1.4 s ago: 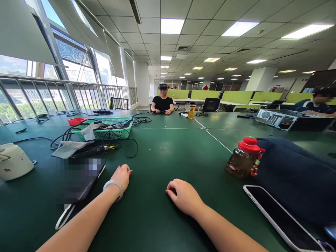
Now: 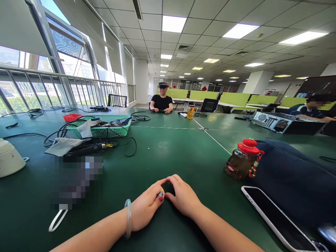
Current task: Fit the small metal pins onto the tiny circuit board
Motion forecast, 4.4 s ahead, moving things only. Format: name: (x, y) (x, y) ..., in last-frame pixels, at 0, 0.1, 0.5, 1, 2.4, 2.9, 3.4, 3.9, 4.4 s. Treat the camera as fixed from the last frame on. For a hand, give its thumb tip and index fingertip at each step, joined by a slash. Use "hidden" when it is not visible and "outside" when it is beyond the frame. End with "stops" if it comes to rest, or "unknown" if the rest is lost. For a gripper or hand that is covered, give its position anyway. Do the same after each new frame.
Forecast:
tiny blue circuit board: (161, 195) (158, 195) (165, 206) (159, 191) (160, 186) (160, 188) (162, 189) (160, 192) (150, 184)
left hand: (164, 194)/(165, 202) (162, 195)/(163, 201) (169, 205)/(169, 213) (163, 191)/(165, 199) (161, 191)/(164, 180) (162, 193)/(165, 183) (163, 195)/(167, 183) (163, 199)/(167, 182) (155, 185)/(159, 179)
right hand: (167, 194)/(165, 183) (166, 195)/(162, 183) (167, 194)/(164, 193) (166, 193)/(163, 189) (165, 187)/(163, 191) (165, 185)/(163, 191) (165, 185)/(164, 191) (163, 189)/(162, 193) (169, 188)/(167, 188)

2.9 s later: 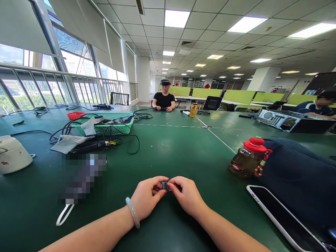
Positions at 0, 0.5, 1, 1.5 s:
tiny blue circuit board: (164, 185) (166, 186) (164, 190) (154, 181)
left hand: (166, 190)/(169, 181) (167, 192)/(171, 181) (167, 196)/(171, 179) (158, 182)/(162, 176)

